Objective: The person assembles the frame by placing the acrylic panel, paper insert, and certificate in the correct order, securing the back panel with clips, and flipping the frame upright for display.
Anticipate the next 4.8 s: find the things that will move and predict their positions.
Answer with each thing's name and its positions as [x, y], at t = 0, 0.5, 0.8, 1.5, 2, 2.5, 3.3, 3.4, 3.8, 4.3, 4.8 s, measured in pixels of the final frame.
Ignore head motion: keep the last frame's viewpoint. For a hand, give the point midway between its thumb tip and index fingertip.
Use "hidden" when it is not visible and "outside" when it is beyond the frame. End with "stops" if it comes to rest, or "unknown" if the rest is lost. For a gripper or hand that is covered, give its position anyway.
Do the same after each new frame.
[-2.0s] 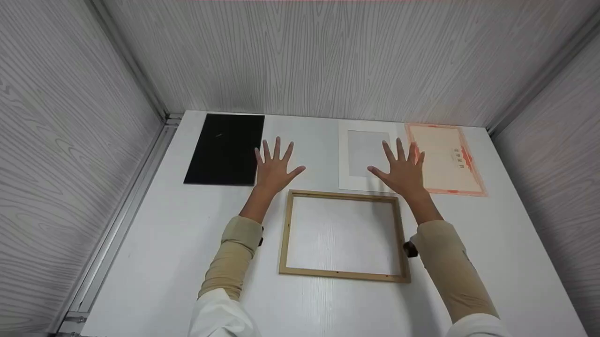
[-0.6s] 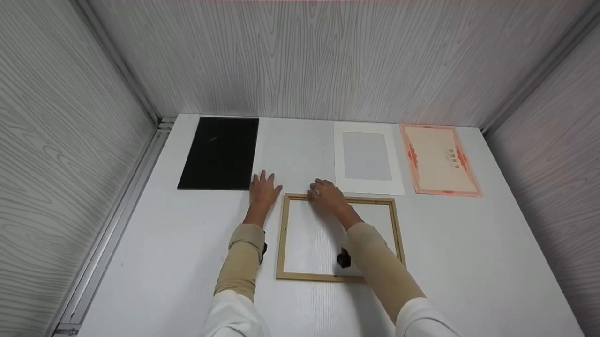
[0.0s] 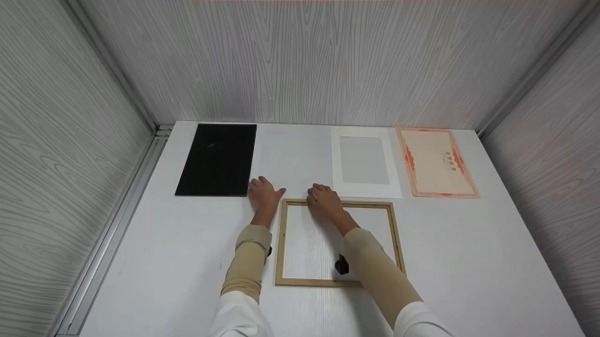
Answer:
clear acrylic panel: [292, 160] [292, 160] [292, 160] [293, 159] [295, 159] [294, 158] [297, 156] [298, 157] [308, 159] [319, 162] [330, 174]
left hand: [268, 178] [266, 181] [267, 181] [268, 183] [267, 183] [262, 177] [266, 176] [269, 179] [279, 186] [278, 180] [287, 185]
right hand: [305, 189] [318, 187] [317, 188] [315, 186] [314, 187] [315, 187] [326, 177] [328, 177] [336, 176] [348, 180] [363, 185]

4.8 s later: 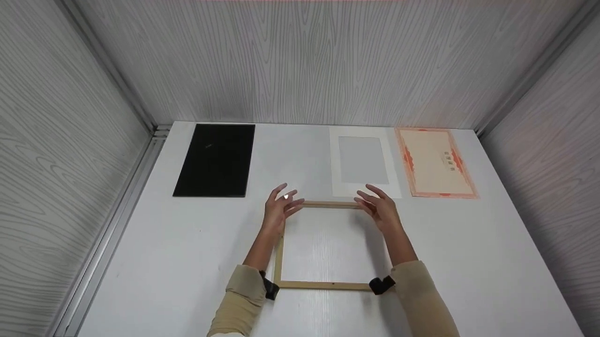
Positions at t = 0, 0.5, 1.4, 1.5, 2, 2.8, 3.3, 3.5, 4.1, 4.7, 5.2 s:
clear acrylic panel: [328, 174] [335, 198] [338, 215] [337, 218] [340, 234] [338, 242] stops
left hand: [285, 186] [294, 199] [283, 214] [270, 208] [280, 207] [275, 234] [275, 241] stops
right hand: [361, 185] [362, 204] [375, 222] [382, 223] [398, 225] [390, 236] [386, 239] stops

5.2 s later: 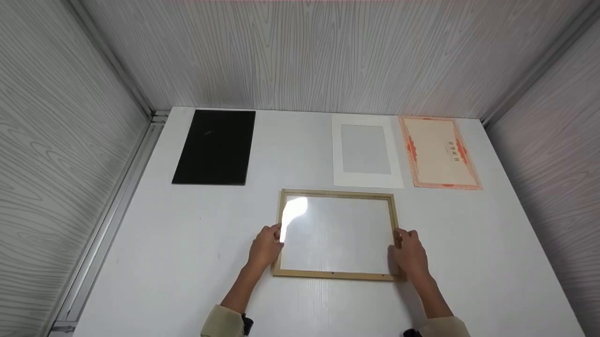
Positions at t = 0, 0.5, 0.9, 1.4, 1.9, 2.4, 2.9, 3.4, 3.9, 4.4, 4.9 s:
left hand: [278, 230] [280, 230] [280, 233] [282, 227] [283, 213] [279, 212] [281, 216] stops

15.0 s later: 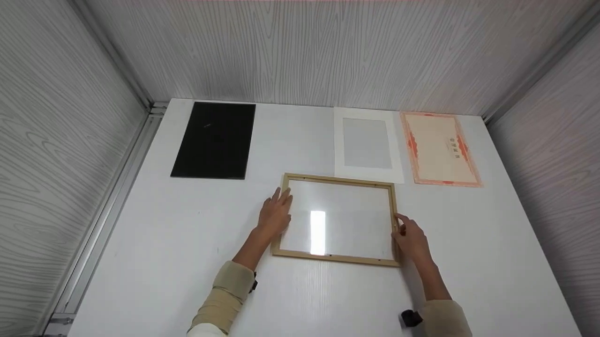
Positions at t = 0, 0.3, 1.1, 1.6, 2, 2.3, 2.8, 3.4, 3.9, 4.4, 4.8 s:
clear acrylic panel: [338, 218] [339, 218] [339, 218] [339, 218] [339, 218] [339, 218] [339, 218] [339, 218] [340, 209] [340, 206] [340, 204]
wooden picture frame: [338, 218] [338, 218] [338, 218] [338, 218] [338, 218] [338, 218] [338, 218] [338, 218] [340, 209] [340, 206] [340, 204]
white paper mat with window: [367, 143] [367, 143] [367, 143] [367, 143] [367, 143] [367, 143] [368, 140] [372, 136] [371, 140] [363, 156] [360, 170]
left hand: [285, 202] [287, 199] [287, 234] unknown
right hand: [390, 219] [391, 219] [400, 181] [397, 174] [392, 173] [393, 173] [400, 162] [410, 155] [416, 158] [416, 166] [413, 171]

